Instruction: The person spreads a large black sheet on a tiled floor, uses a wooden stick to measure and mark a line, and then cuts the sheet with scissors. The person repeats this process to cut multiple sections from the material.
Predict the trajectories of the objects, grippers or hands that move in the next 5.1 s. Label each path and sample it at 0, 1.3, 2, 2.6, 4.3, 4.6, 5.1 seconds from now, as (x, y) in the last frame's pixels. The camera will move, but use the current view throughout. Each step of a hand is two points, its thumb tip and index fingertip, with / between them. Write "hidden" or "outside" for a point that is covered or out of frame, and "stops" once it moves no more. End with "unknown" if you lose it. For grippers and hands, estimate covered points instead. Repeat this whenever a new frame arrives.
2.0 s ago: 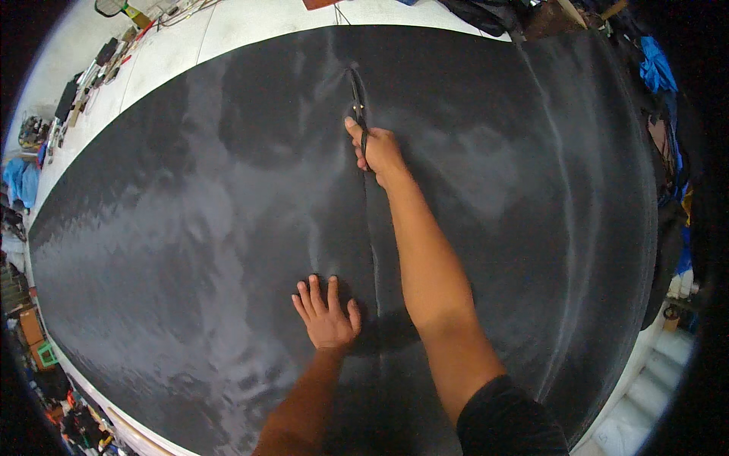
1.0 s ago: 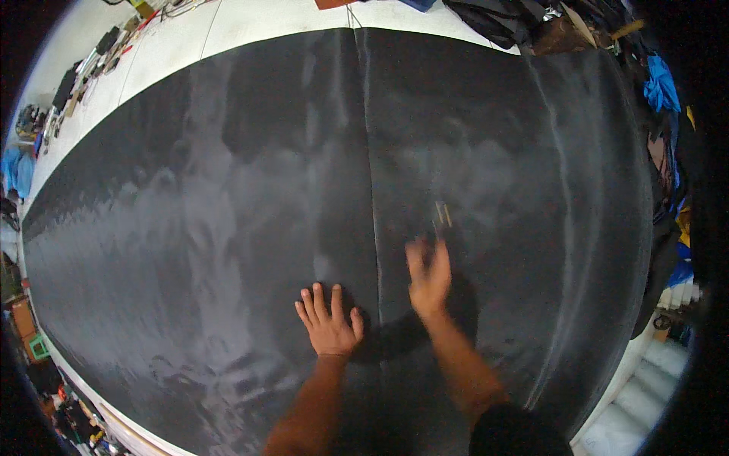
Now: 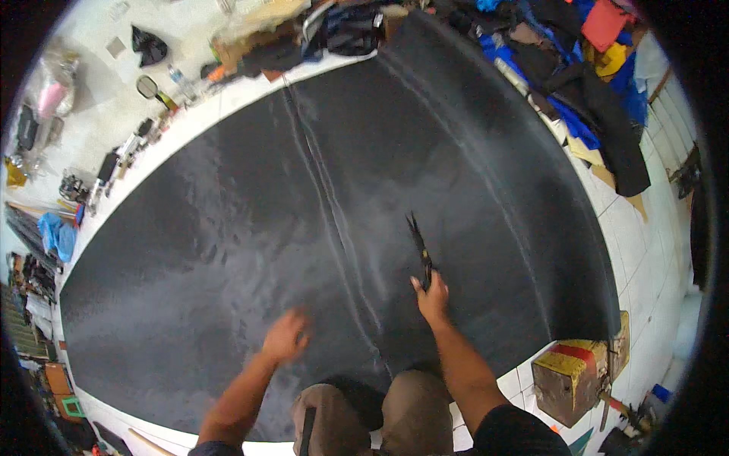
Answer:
black scissors: (424, 253) outside outside hidden hidden hidden hidden
black fabric sheet with rolled end: (461, 205) (461, 205) (476, 175) (471, 39) (56, 216) (23, 284) (31, 309)
left hand: (303, 334)/(302, 318) outside outside (606, 254)/(560, 167) (90, 439)/(96, 444) (73, 418)/(77, 421) (60, 396)/(62, 395)
right hand: (414, 283)/(430, 273) (420, 391)/(427, 370) (556, 327)/(541, 326) (644, 293)/(627, 277) (50, 327)/(68, 346) (41, 326)/(49, 338) (51, 345)/(57, 346)

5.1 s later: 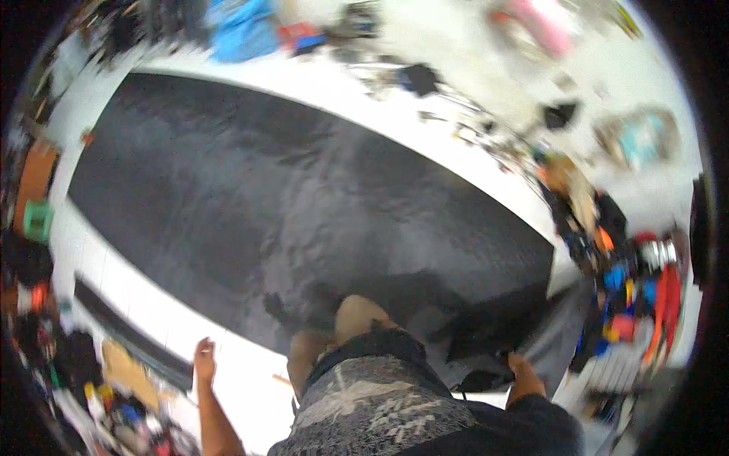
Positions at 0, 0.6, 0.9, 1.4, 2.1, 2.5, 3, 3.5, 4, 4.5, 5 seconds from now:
black fabric sheet with rolled end: (535, 336) (481, 273) (368, 226) (171, 133) (92, 120) (59, 93) (44, 98) (38, 116) (79, 152) (83, 165) (74, 130)
left hand: (204, 349)/(203, 343) (90, 293)/(90, 295) (58, 156)/(59, 155) (67, 274)/(71, 282) (46, 97)/(48, 95) (52, 121)/(53, 122) (68, 74)/(69, 75) (68, 92)/(71, 90) (84, 117)/(89, 115) (101, 117)/(103, 114) (83, 90)/(84, 89)
right hand: (505, 351)/(504, 350) (388, 295)/(395, 302) (277, 241)/(287, 250) (145, 163)/(151, 171) (77, 149)/(79, 156) (60, 116)/(58, 124) (46, 113)/(44, 120) (30, 130)/(29, 134) (52, 172)/(50, 176) (62, 191)/(62, 194) (58, 186)/(58, 188)

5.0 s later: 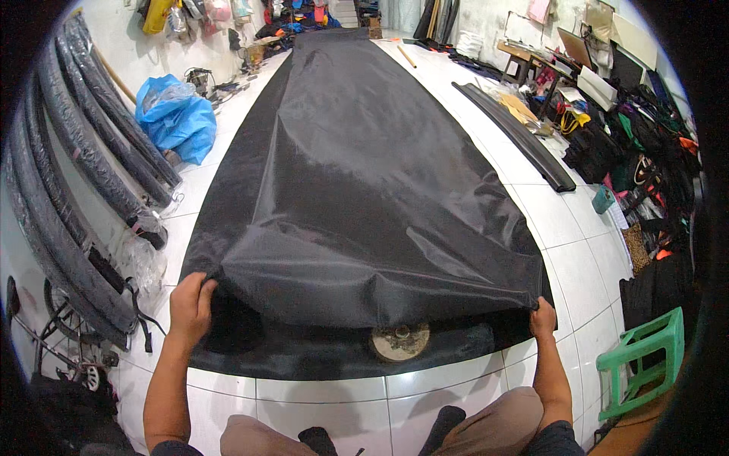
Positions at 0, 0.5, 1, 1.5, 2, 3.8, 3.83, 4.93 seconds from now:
black fabric sheet with rolled end: (370, 182) (342, 222) (335, 236) (318, 213) (324, 233) (371, 220) (367, 216) (365, 265)
red cement-filled can weight: (400, 340) (400, 340) (400, 340) (400, 340) (400, 340) (400, 340) (400, 340) (403, 382)
left hand: (211, 284)/(207, 284) (219, 392)/(199, 388) (231, 366)/(216, 373) (210, 373)/(206, 378) (166, 389)/(164, 383) (221, 344)/(216, 349) (218, 344)/(214, 349) (281, 347)/(284, 351)
right hand: (536, 307)/(537, 304) (549, 329)/(556, 330) (564, 321)/(563, 310) (544, 320)/(540, 313) (557, 339)/(555, 330) (520, 281)/(520, 267) (517, 280)/(516, 266) (404, 391)/(416, 379)

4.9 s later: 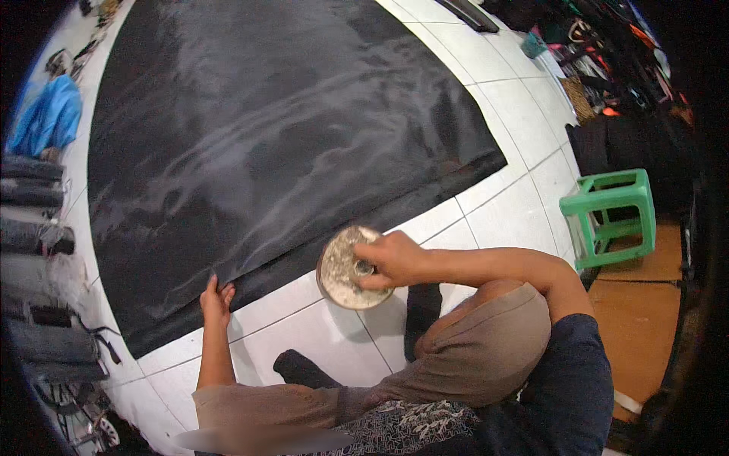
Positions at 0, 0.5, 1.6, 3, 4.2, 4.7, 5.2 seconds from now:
black fabric sheet with rolled end: (268, 142) (291, 117) (323, 104) (338, 116) (337, 116) (339, 122) (341, 134)
red cement-filled can weight: (354, 268) (382, 317) (382, 309) stops
left hand: (214, 276)/(221, 279) (196, 280)/(206, 284) (199, 306)/(205, 311) (197, 314)/(201, 319) (197, 314)/(203, 321) (195, 314)/(201, 321) (204, 312)/(205, 318)
right hand: (358, 281)/(367, 261) (379, 305)/(376, 286) (425, 197)/(432, 177) (499, 157)/(502, 157) (499, 161)/(501, 159) (497, 157)/(498, 157) (501, 157)/(507, 153)

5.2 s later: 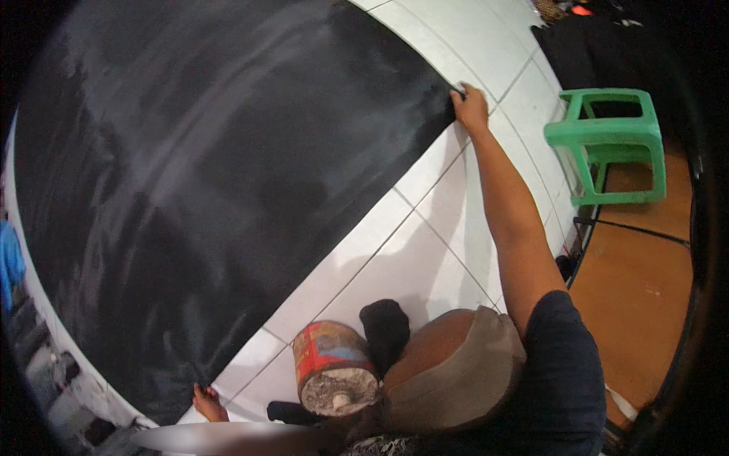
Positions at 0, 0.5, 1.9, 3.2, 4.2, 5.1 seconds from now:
black fabric sheet with rolled end: (211, 160) (192, 218) (111, 277) (129, 185) (71, 99) (71, 99)
red cement-filled can weight: (335, 368) (335, 368) (335, 368) (204, 359) (172, 346) (172, 346)
left hand: (193, 382)/(197, 386) (196, 378)/(202, 382) (177, 407)/(179, 414) (201, 368)/(157, 351) outside (206, 141)/(178, 250)
right hand: (451, 90)/(459, 81) (342, 242)/(329, 225) (356, 223)/(328, 203) (231, 355)/(235, 338) (550, 366)/(547, 333) unknown

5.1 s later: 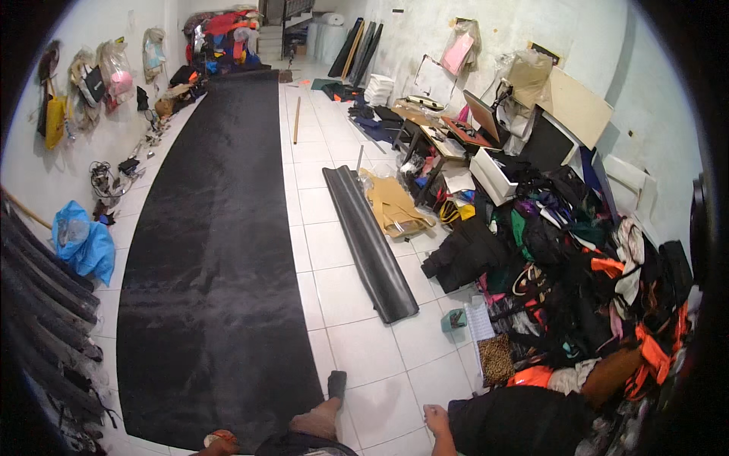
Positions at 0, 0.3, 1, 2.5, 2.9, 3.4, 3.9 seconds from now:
left hand: (239, 445)/(230, 445) (283, 299)/(277, 300) (262, 291)/(261, 294) (276, 89)/(273, 93) (296, 103)/(295, 105) (286, 71)/(285, 74) (299, 85)/(301, 85)
right hand: (425, 407)/(427, 408) (421, 405)/(422, 412) (411, 178)/(413, 185) (346, 134)/(348, 137) (350, 83)/(350, 84) (340, 89)/(341, 90) (325, 68)/(326, 70)

